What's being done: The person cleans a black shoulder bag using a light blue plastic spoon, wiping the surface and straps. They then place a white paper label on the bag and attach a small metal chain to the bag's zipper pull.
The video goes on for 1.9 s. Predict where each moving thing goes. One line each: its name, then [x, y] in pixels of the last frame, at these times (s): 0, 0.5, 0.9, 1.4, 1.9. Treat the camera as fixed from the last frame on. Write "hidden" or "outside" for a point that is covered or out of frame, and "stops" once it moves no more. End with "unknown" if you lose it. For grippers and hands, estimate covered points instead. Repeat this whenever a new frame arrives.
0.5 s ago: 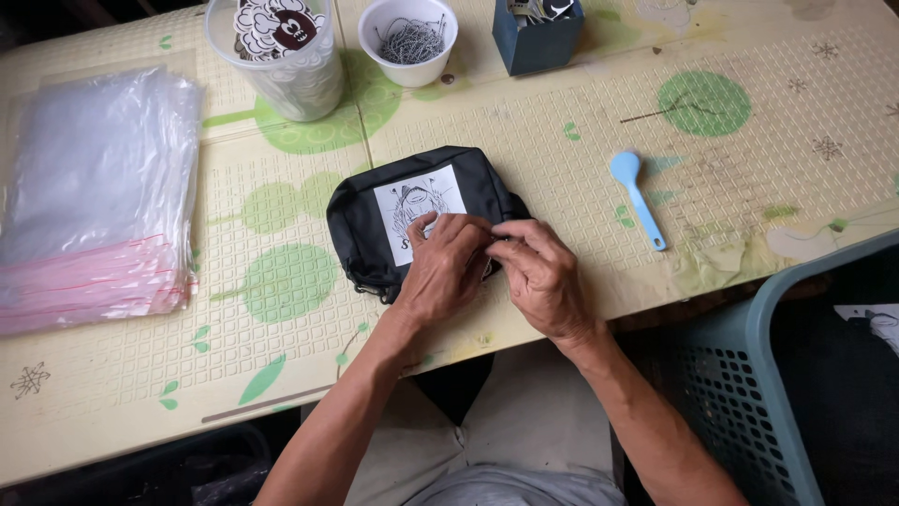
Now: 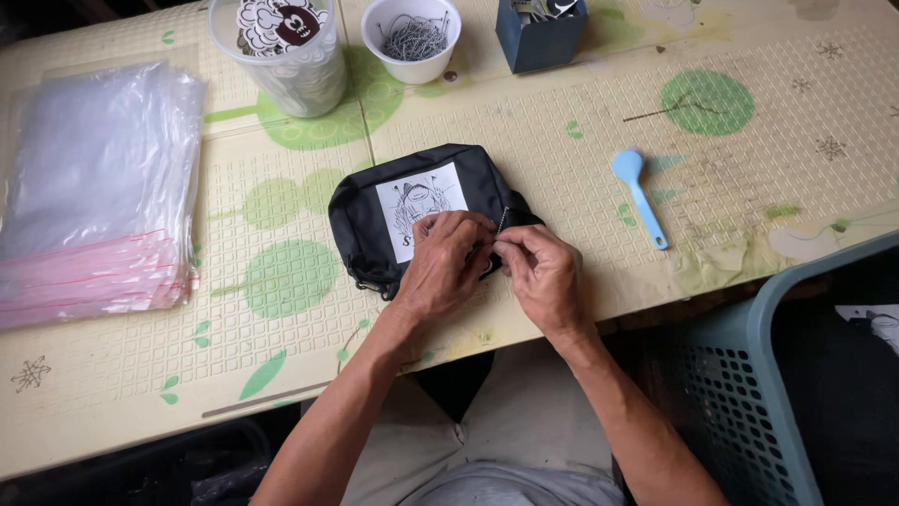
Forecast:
small metal chain: [501, 225] [496, 229] [493, 235] [492, 244] [489, 246]

